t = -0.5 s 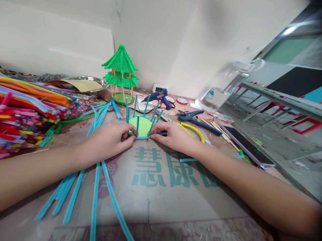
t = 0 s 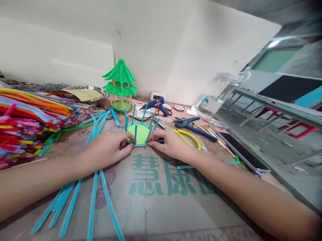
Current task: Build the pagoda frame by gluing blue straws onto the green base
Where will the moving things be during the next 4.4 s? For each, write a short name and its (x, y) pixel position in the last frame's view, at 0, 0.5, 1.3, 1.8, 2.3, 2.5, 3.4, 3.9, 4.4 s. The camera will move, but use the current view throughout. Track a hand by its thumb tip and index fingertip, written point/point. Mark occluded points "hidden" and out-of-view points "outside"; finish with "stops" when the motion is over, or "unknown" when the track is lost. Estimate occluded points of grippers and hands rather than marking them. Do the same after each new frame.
left hand: (132, 145)/(130, 146) (132, 144)/(130, 146) (129, 143)/(131, 142) (128, 143)/(131, 143) (129, 141)/(131, 139) (129, 143)/(130, 142) stops
right hand: (149, 143)/(148, 144) (149, 142)/(147, 144) (150, 146)/(149, 146) (152, 144)/(151, 142) (149, 146)/(147, 146) (150, 148)/(153, 146) (149, 144)/(148, 143) (157, 136)/(153, 134) (158, 136)/(158, 136)

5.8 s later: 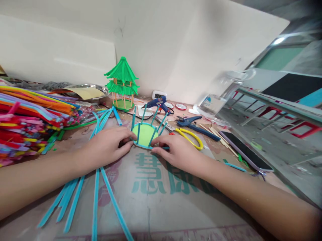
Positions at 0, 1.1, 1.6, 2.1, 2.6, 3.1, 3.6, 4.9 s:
left hand: (132, 142)/(134, 142) (135, 141)/(133, 143) (134, 141)/(132, 143) (134, 142)/(133, 142) (136, 143)/(134, 142) (135, 144)/(135, 144) (137, 149)/(138, 144) (134, 140)/(131, 143)

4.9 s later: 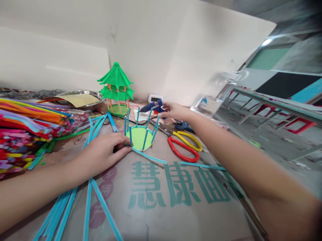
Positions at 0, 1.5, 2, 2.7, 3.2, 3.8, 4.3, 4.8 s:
dark blue hot glue gun: (153, 106) (173, 157) (171, 158) (171, 157) (172, 157) (172, 157) (171, 154) (200, 120)
right hand: (159, 116)/(159, 108) (165, 167)/(173, 158) (163, 167)/(172, 157) (163, 166)/(173, 157) (164, 167)/(173, 157) (165, 166)/(174, 156) (163, 163)/(175, 159) (191, 123)/(180, 129)

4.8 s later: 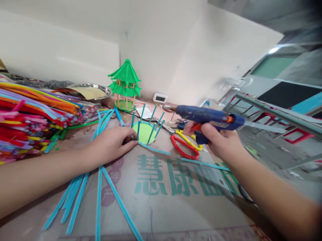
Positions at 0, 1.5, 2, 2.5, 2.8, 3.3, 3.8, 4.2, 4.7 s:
dark blue hot glue gun: (207, 118) (174, 151) (174, 151) (173, 151) (173, 151) (174, 150) (204, 94) (161, 99) (161, 105)
right hand: (198, 122)/(185, 128) (170, 156)/(177, 152) (168, 157)/(176, 153) (167, 156)/(175, 153) (168, 155)/(176, 153) (170, 157)/(176, 153) (198, 101)/(193, 104) (159, 105)/(161, 107) (172, 110)/(174, 108)

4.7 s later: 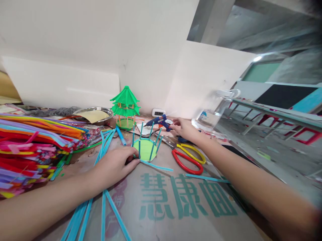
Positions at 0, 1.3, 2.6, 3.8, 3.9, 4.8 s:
short blue pipe cleaner strip: (155, 167) (154, 170) (153, 165) (153, 165) (153, 164) (151, 160)
left hand: (138, 160)/(134, 163) (139, 164)/(133, 166) (136, 158)/(132, 155) (141, 162)/(142, 159) (141, 162)/(142, 158) (136, 159)/(137, 156)
right hand: (170, 125)/(172, 122) (163, 172)/(161, 172) (159, 157)/(158, 158) (160, 167)/(161, 165) (160, 164)/(162, 166) (159, 162)/(158, 160)

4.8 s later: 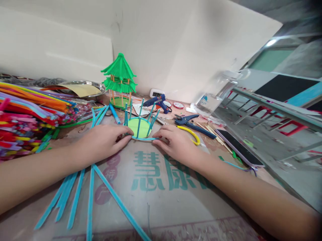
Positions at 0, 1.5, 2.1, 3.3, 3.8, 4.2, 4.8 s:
left hand: (130, 137)/(132, 135) (132, 139)/(129, 139) (133, 139)/(134, 137) (134, 140)/(135, 139) (128, 136)/(132, 135) (133, 138)/(131, 138) (127, 133)/(121, 138)
right hand: (154, 141)/(153, 139) (152, 138)/(153, 141) (150, 137)/(150, 136) (151, 136)/(147, 135) (148, 138)/(146, 138) (152, 137)/(147, 138) (151, 137)/(147, 138)

